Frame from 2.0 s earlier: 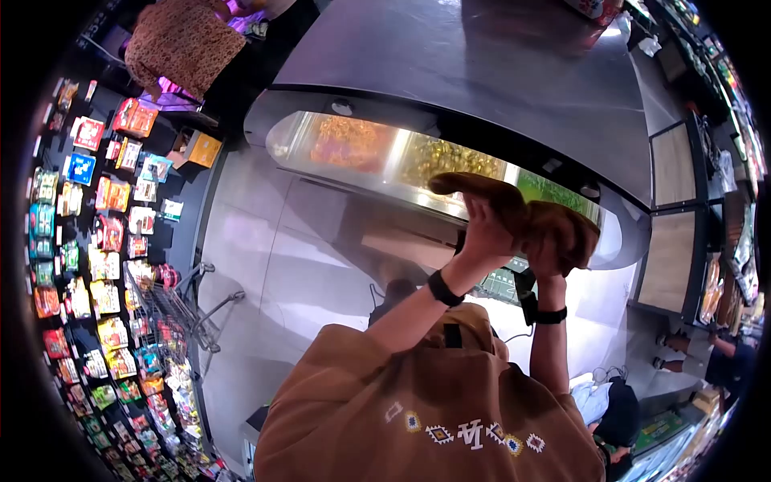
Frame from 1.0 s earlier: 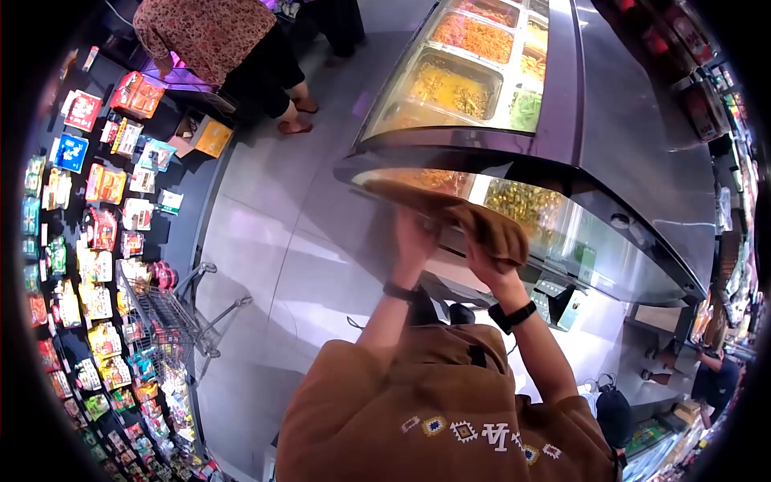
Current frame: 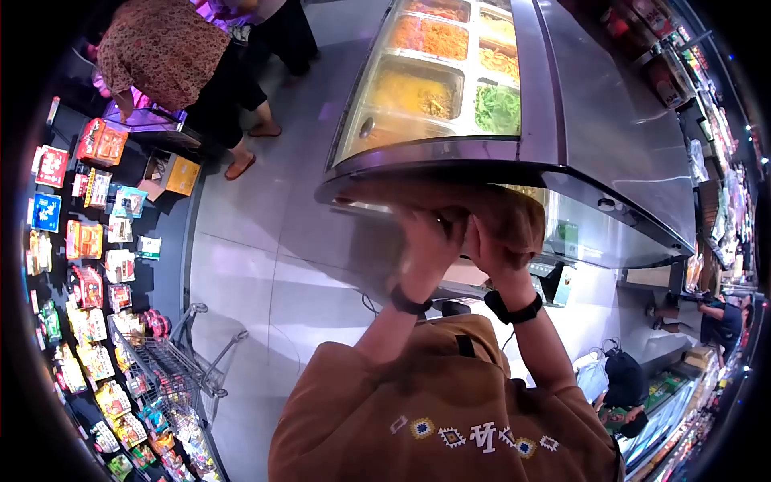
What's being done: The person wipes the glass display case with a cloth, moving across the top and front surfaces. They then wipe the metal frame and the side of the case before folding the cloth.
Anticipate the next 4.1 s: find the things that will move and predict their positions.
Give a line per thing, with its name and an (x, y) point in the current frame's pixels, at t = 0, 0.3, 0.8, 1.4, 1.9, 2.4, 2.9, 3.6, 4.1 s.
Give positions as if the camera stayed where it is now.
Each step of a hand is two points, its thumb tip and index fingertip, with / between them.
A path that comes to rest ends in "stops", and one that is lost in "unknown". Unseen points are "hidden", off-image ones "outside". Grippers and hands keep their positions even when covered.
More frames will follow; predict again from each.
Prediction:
brown cloth: (464, 207) (431, 224) (404, 228) (538, 227) (509, 252) (549, 255) (608, 252) (544, 259) (621, 255)
left hand: (462, 213)/(417, 181) (415, 216)/(374, 193) (393, 227)/(373, 207) (541, 227)/(518, 185) (481, 248)/(464, 232) (539, 263)/(519, 244) (610, 256)/(609, 237) (545, 265)/(531, 250) (609, 262)/(609, 255)
right hand: (468, 221)/(468, 202) (421, 238)/(421, 214) (404, 248)/(404, 242) (549, 244)/(569, 227) (531, 264)/(527, 252) (561, 273)/(556, 257) (609, 262)/(612, 249) (558, 270)/(556, 260) (628, 274)/(639, 255)

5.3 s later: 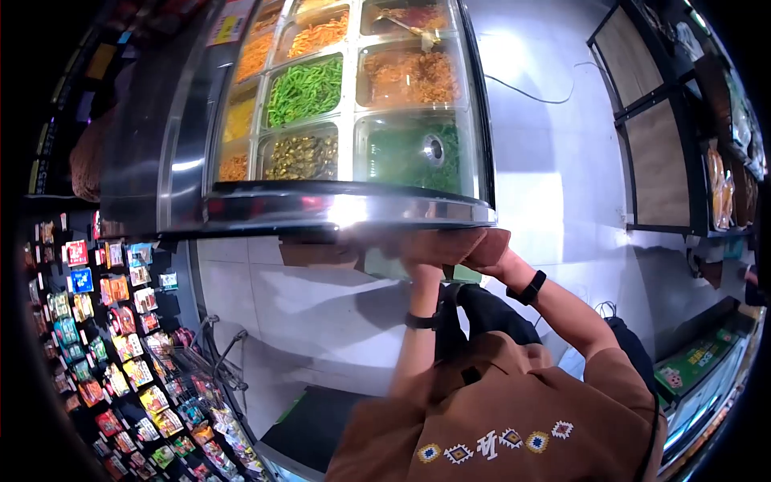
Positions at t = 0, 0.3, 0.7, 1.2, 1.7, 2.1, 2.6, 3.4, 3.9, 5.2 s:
brown cloth: (436, 246) (331, 231) (319, 233) (480, 221) (493, 218) (410, 212) (389, 215) (393, 109) outside (320, 19)
left hand: (439, 230)/(424, 216) (372, 230)/(332, 212) (367, 234)/(328, 213) (493, 227)/(479, 210) (489, 236)/(480, 228) (418, 237)/(385, 229) (398, 239)/(374, 220) (403, 105)/(364, 88) outside (313, 34)/(288, 39)
right hand: (456, 262)/(448, 239) (404, 243)/(376, 204) (394, 243)/(352, 204) (490, 242)/(481, 239) (507, 239)/(495, 242) (446, 254)/(401, 219) (416, 257)/(374, 227) (410, 95)/(360, 71) outside (311, 17)/(263, 8)

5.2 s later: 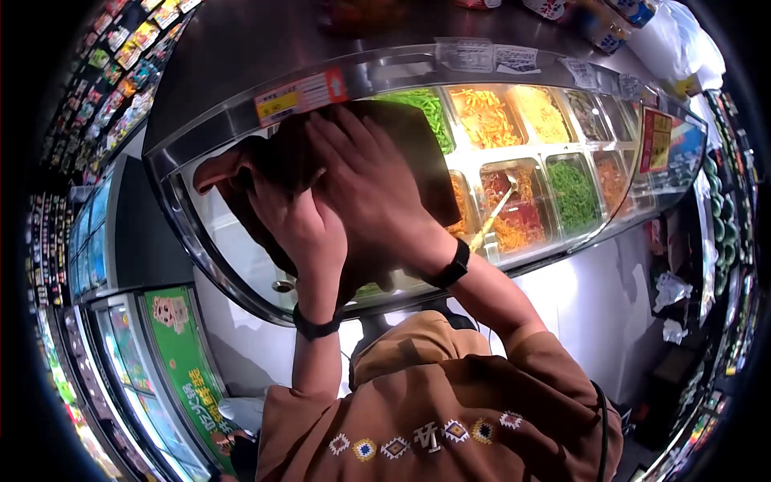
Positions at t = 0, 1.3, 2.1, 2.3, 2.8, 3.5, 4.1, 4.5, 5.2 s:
brown cloth: (331, 187) (424, 200) (382, 242) (481, 214) (583, 193) (430, 269) (391, 296) (405, 295) (574, 231)
left hand: (321, 182)/(312, 160) (432, 212)/(419, 193) (378, 254)/(346, 238) (481, 222)/(460, 198) (598, 210)/(599, 193) (400, 284)/(409, 259) (360, 309)/(361, 294) (411, 297)/(393, 289) (588, 229)/(588, 211)
right hand: (327, 179)/(318, 128) (440, 200)/(462, 158) (401, 254)/(390, 223) (505, 220)/(511, 186) (593, 202)/(611, 183) (439, 282)/(433, 264) (394, 318)/(371, 310) (433, 306)/(412, 293) (578, 243)/(580, 229)

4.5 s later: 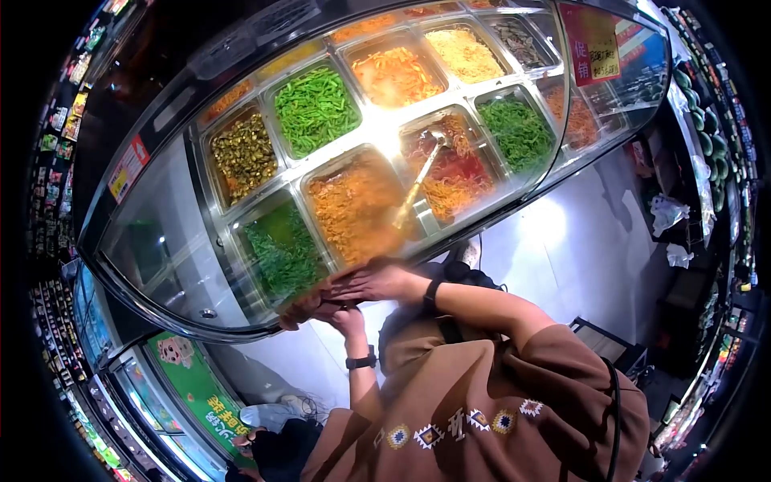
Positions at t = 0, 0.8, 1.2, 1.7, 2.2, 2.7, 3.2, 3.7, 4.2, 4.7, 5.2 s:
brown cloth: (331, 292) (505, 179) (491, 174) (491, 155) (542, 131) (594, 125) (638, 93) (592, 127) (567, 142) (615, 113) (658, 70)
left hand: (343, 290)/(322, 287) (525, 172)/(513, 151) (477, 178)/(466, 160) (512, 171)/(496, 146) (569, 135)/(559, 110) (608, 129)/(604, 122) (645, 102)/(642, 90) (582, 132)/(570, 128) (555, 159)/(544, 154) (613, 119)/(609, 103) (665, 77)/(663, 65)
right hand: (358, 298)/(332, 290) (521, 190)/(518, 173) (506, 184)/(500, 157) (532, 188)/(524, 180) (562, 144)/(560, 135) (612, 138)/(612, 131) (647, 97)/(648, 86) (610, 135)/(603, 113) (586, 152)/(579, 133) (621, 122)/(617, 105) (661, 79)/(663, 66)

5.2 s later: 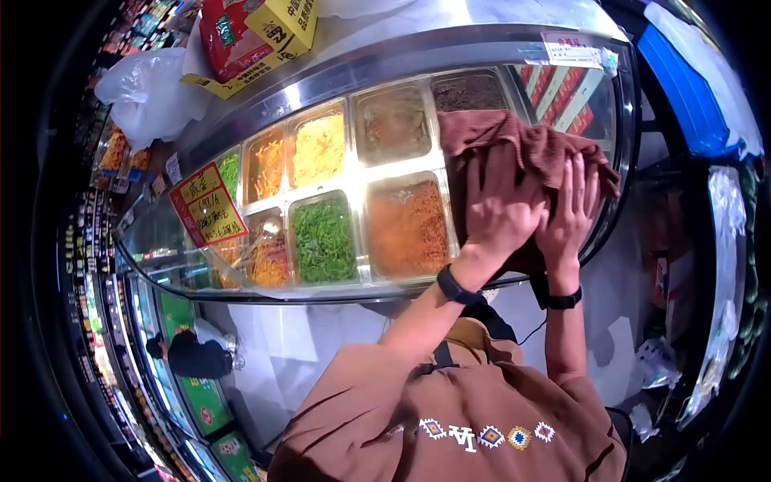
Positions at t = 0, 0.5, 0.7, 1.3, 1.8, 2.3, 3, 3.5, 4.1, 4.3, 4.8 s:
brown cloth: (520, 175) (484, 177) (390, 174) (290, 206) (410, 139) (544, 133) (369, 280) (362, 291) (521, 267) (552, 256) (598, 160)
left hand: (538, 193)/(533, 160) (493, 198)/(487, 171) (389, 194)/(378, 178) (287, 226)/(285, 219) (398, 138)/(382, 128) (563, 150)/(552, 117) (362, 276)/(354, 276) (398, 298)/(390, 294) (522, 269)/(512, 256) (581, 259)/(572, 242) (606, 156)/(612, 126)
right hand: (545, 195)/(563, 160) (499, 191)/(518, 146) (397, 193)/(406, 140) (285, 218)/(270, 181) (425, 140)/(419, 85) (572, 149)/(581, 106) (386, 300)/(370, 287) (375, 310)/(358, 303) (549, 279)/(541, 265) (563, 277)/(563, 257) (609, 181)/(619, 144)

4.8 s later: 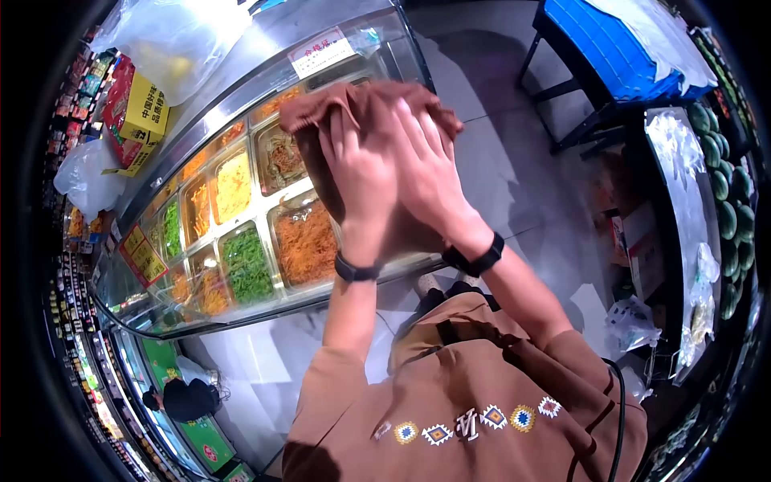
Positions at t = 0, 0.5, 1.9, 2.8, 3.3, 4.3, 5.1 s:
brown cloth: (373, 145) (387, 200) (436, 195) (437, 172) (402, 34) (426, 130) (438, 186)
left hand: (390, 136)/(383, 103) (404, 206)/(395, 180) (461, 221)/(464, 200) (463, 173)/(447, 158) (437, 49)/(418, 33) (462, 144)/(445, 127) (459, 202)/(441, 225)
right hand: (400, 160)/(398, 118) (411, 218)/(408, 190) (446, 226)/(449, 193) (461, 184)/(433, 162) (427, 53)/(400, 26) (422, 131)/(411, 104) (453, 168)/(444, 174)

